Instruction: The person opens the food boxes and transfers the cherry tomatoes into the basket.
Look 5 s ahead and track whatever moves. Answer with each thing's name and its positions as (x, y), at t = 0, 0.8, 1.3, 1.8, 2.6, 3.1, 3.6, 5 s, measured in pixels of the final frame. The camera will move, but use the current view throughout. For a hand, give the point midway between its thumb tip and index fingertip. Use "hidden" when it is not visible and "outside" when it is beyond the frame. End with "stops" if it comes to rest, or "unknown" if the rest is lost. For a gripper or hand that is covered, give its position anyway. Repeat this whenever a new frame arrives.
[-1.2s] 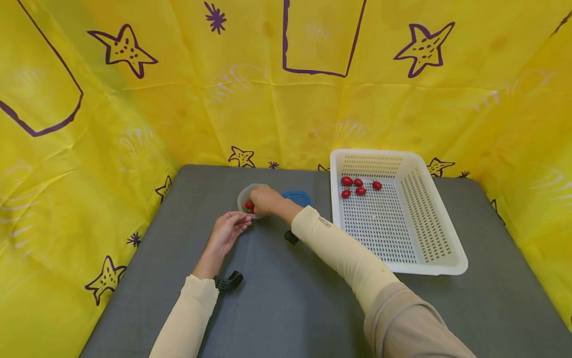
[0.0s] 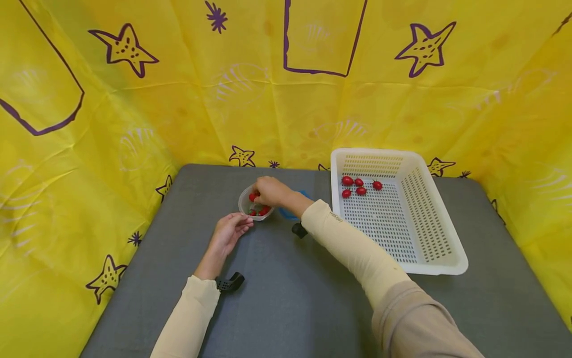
small red cherry tomato: (253, 197) (255, 193) (264, 186) (285, 172) (337, 163) (363, 168) hidden (374, 193)
right hand: (250, 201) (248, 197) (257, 190) (278, 176) (332, 165) (359, 170) (367, 183) (368, 181)

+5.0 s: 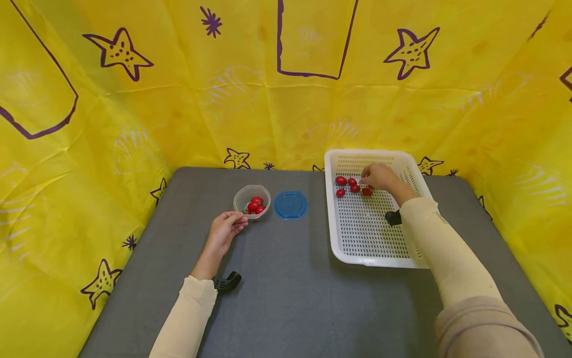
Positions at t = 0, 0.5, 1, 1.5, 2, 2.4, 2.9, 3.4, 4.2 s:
large oval red cherry tomato: (253, 207) (253, 207) (253, 207) (253, 207) (253, 207) (253, 207) hidden hidden (252, 189)
right hand: (360, 180) (345, 163) (318, 158) (290, 167) (261, 186) (246, 199) (248, 208) (245, 209) (245, 194)

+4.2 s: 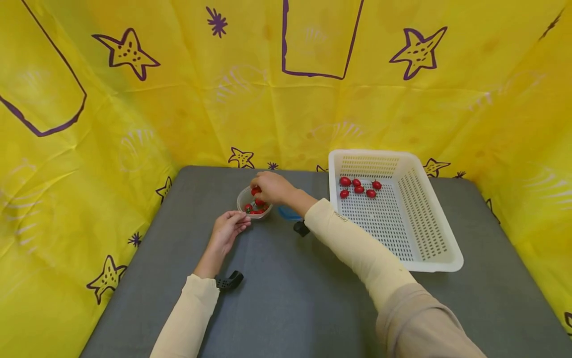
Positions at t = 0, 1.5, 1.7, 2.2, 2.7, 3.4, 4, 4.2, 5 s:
large oval red cherry tomato: (256, 189) (307, 168) (312, 168) (338, 164) (368, 168) (385, 194) stops
right hand: (249, 193) (300, 170) (306, 170) (334, 165) (364, 169) (382, 192) (383, 185) (384, 176) (325, 151)

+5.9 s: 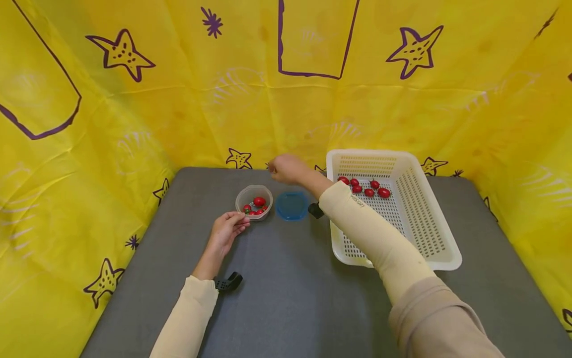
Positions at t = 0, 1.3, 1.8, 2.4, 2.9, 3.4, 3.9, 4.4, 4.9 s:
plump red cherry tomato: (259, 201) hidden hidden hidden (252, 190) (265, 173) (312, 159) (351, 170) (355, 195)
right hand: (267, 174) (247, 205) (248, 205) (248, 205) (247, 195) (259, 177) (308, 162) (346, 172) (351, 196)

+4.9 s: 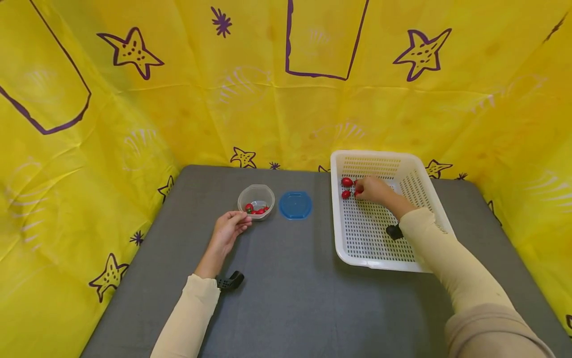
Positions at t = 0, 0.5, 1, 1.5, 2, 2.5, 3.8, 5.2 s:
red cherry tomato: (264, 210) (264, 210) (264, 210) (264, 210) (264, 210) (264, 210) hidden (309, 175)
right hand: (355, 197) (355, 195) (347, 169) (308, 168) (273, 186) (257, 204) (256, 212) (300, 181)

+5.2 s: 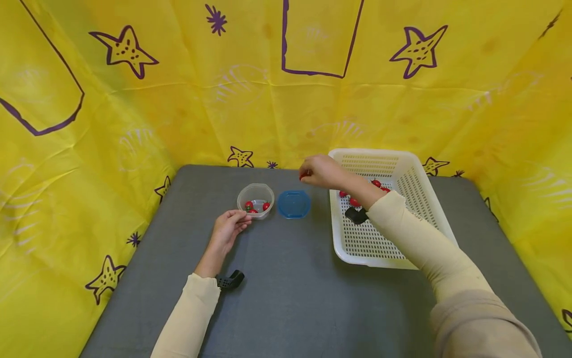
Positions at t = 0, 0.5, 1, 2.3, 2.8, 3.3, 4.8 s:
red cherry tomato: (307, 174) (337, 171) (359, 179) (365, 200) stops
right hand: (298, 180) (327, 175) (352, 181) (361, 201) (362, 202) (361, 202) (332, 164)

